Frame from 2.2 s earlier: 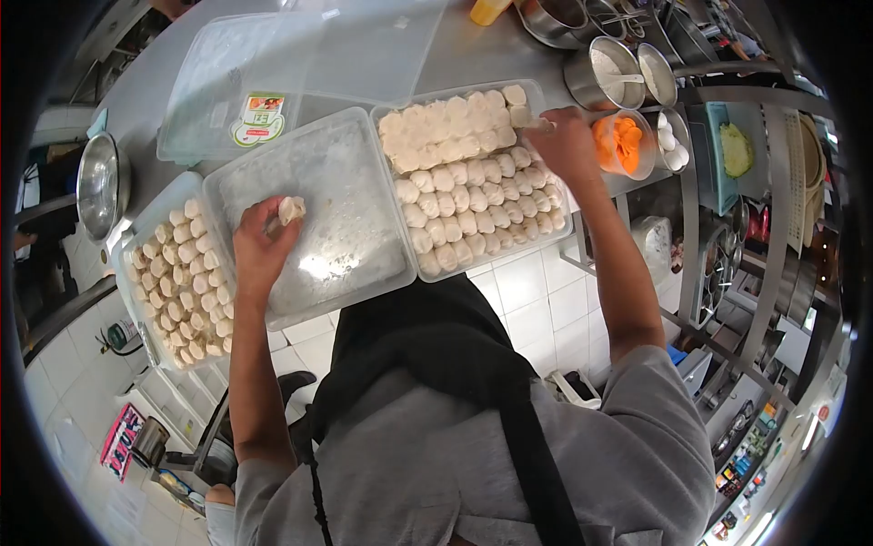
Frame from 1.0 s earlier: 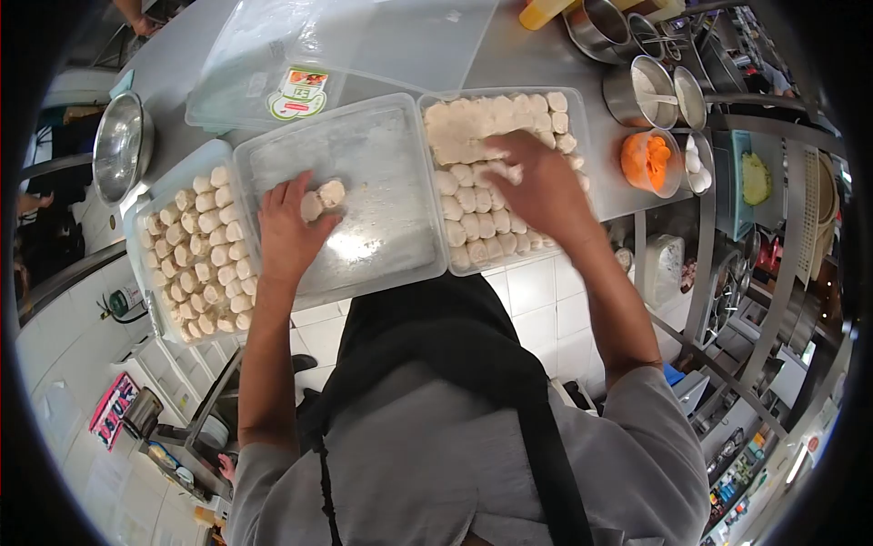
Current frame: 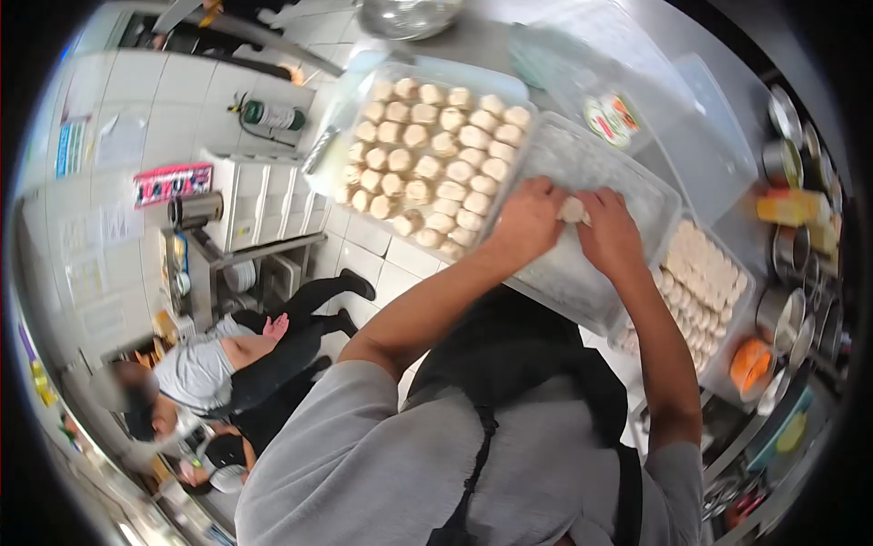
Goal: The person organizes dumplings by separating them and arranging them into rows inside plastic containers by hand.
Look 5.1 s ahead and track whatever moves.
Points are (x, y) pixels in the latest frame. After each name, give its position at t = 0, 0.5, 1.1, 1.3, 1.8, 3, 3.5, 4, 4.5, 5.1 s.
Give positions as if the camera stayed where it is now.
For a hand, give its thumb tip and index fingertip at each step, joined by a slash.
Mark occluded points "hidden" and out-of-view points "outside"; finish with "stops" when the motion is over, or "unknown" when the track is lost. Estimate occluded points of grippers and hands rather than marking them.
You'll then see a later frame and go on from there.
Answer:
pale round dumpling: (587, 216) (611, 221) (612, 225) (599, 224) (586, 234) (587, 215) stops
pale round dumpling: (572, 209) (575, 219) (574, 220) (576, 222) (573, 239) (585, 227) stops
left hand: (557, 221)/(564, 197) (561, 233)/(564, 212) (557, 239)/(557, 210) (560, 242)/(559, 215) (567, 253)/(569, 228) (380, 205)/(372, 195) (378, 195)/(381, 175) (375, 195)/(380, 175) (392, 169)/(399, 151) (387, 140)/(393, 128)
right hand: (584, 226)/(579, 195) (609, 227)/(604, 201) (613, 231)/(611, 210) (599, 236)/(599, 206) (584, 248)/(578, 218) (419, 205)/(409, 179) (415, 197)/(405, 179) (415, 202)/(405, 181) (428, 178)/(422, 158) (429, 181)/(424, 162)

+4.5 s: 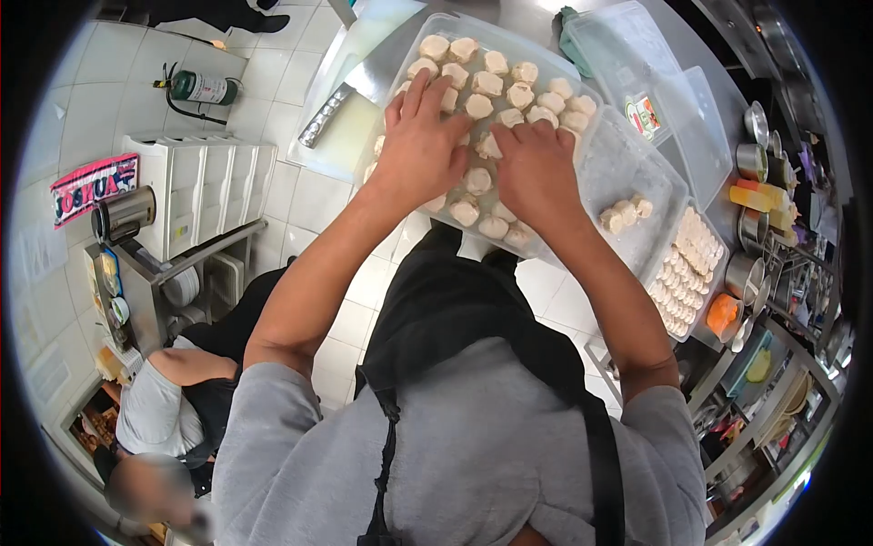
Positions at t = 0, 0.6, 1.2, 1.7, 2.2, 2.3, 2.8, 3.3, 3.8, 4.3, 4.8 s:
pale round dumpling: (641, 206) (641, 206) (640, 212) (654, 207) (475, 131) (466, 132) (479, 106) hidden hidden hidden hidden
left hand: (458, 145)/(468, 125) (457, 109)/(464, 96) (468, 152)/(481, 139) (494, 167)/(494, 143) (446, 156)/(449, 134) (443, 157)/(446, 135) (411, 131)/(412, 113) (495, 142)/(499, 129) (488, 63)/(486, 36) (494, 60)/(480, 29) (455, 49)/(454, 23)
right hand: (509, 162)/(500, 137) (504, 164)/(494, 140) (643, 224)/(634, 192) (647, 213)/(649, 194) (483, 145)/(471, 118) (476, 145)/(462, 123) (535, 136)/(536, 110) (640, 231)/(654, 210) (655, 244)/(670, 226) (646, 248)/(659, 228) (645, 242)/(655, 221)

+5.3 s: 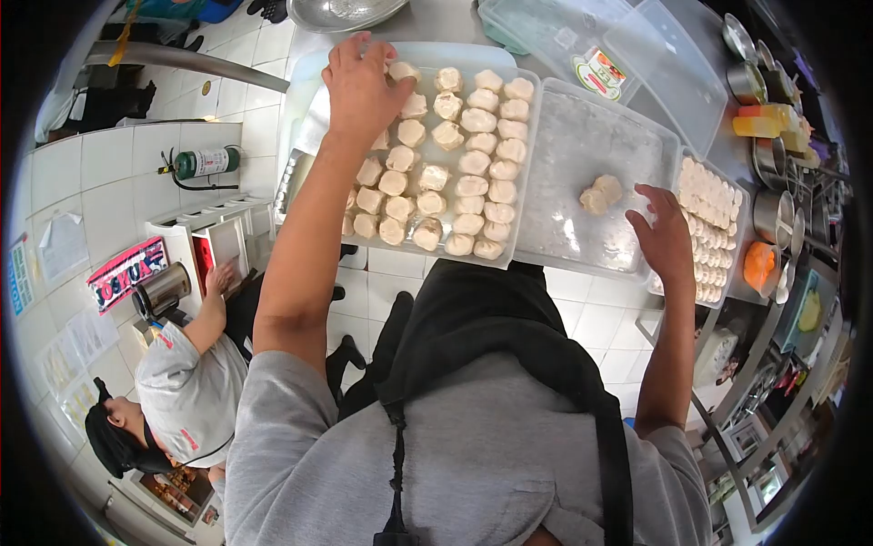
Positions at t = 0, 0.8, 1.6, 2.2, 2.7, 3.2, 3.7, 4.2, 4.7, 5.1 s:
pale round dumpling: (607, 188) (607, 188) (607, 188) (607, 188) (604, 188) (610, 180) (611, 159) (465, 83) (454, 92) (454, 92)
pale round dumpling: (593, 201) (593, 201) (593, 201) (593, 201) (593, 201) (593, 201) (593, 201) (593, 201) (593, 201) (549, 185)
left hand: (405, 81)/(391, 55) (436, 71)/(418, 52) (435, 151)/(452, 127) (446, 158)/(452, 135) (441, 117)/(452, 96) (446, 118)/(447, 92) (514, 179)/(511, 149) (511, 254)/(515, 228) (358, 133)/(353, 110) (382, 120)/(373, 96)
right hand: (632, 216)/(640, 187) (634, 224)/(643, 195) (629, 230)/(638, 204) (617, 203)/(617, 174) (604, 186)/(605, 177) (606, 174)/(620, 161) (608, 162)/(607, 151) (470, 96)/(468, 67) (563, 165)/(555, 126) (551, 211)/(540, 173)

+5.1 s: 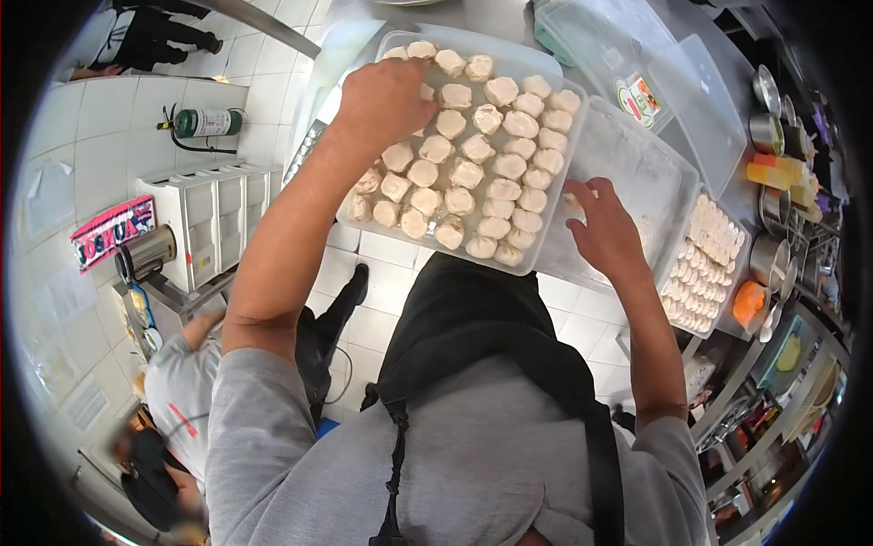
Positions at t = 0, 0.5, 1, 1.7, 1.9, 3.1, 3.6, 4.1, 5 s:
pale round dumpling: (573, 199) (584, 207) (591, 208) (443, 137) (409, 130) (457, 96) stops
plain clear plastic lid: (696, 106) (696, 106) (696, 106) (696, 106) (696, 106) (696, 106) (696, 106) (696, 106) (719, 136)
left hand: (422, 105)/(416, 78) (426, 76)/(416, 48) (406, 126)/(414, 102) (381, 136)/(387, 119) (374, 137)/(384, 117) (399, 74)/(390, 52) (416, 68)/(414, 55) (513, 43)/(526, 14) (605, 277)/(605, 256)
right hand: (575, 226)/(571, 188) (586, 220)/(583, 194) (593, 220)/(591, 196) (446, 152)/(435, 125) (414, 140)/(394, 125) (676, 261)/(686, 245) (682, 268)/(691, 251) (702, 275)/(716, 257) (754, 186)/(751, 172)

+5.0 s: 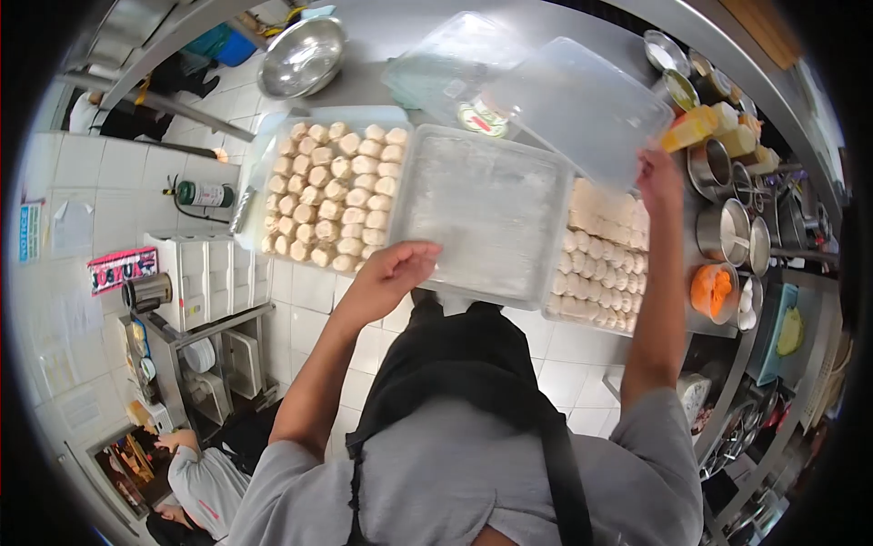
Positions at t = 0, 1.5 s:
plain clear plastic lid: (578, 112) (340, 192)
left hand: (427, 266)/(435, 251) (264, 199)/(267, 194)
right hand: (647, 147)/(644, 136) (397, 201)/(412, 194)

